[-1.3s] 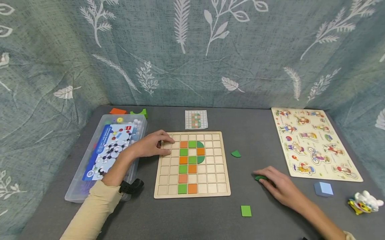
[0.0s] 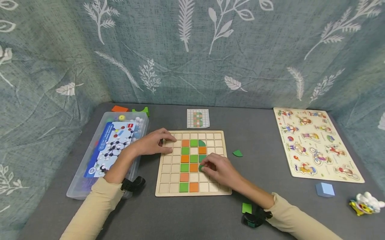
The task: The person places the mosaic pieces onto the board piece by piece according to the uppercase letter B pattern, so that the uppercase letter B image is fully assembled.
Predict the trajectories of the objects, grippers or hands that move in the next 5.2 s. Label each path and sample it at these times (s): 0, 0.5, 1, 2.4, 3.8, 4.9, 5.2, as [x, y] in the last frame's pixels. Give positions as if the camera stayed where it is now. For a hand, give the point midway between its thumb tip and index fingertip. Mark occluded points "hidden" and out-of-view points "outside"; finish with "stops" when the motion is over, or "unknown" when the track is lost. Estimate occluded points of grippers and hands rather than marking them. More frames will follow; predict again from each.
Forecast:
light green square tile: [247, 209] [247, 209] [247, 209] [245, 205] [207, 179] [203, 177] [202, 177]
right hand: [194, 167] [195, 167] [209, 165] [237, 207] [199, 180] [195, 178] [197, 174]

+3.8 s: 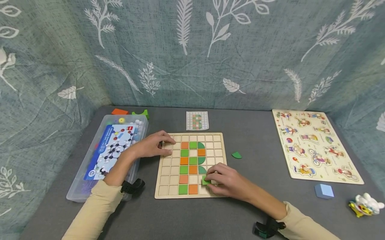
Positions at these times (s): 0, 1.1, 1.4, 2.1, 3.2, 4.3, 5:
dark green quarter-circle tile: [236, 155] [236, 155] [236, 155] [236, 155] [235, 155] [201, 190] [201, 189]
right hand: [198, 182] [194, 180] [196, 176] [226, 155] [224, 155] [194, 188] [194, 189]

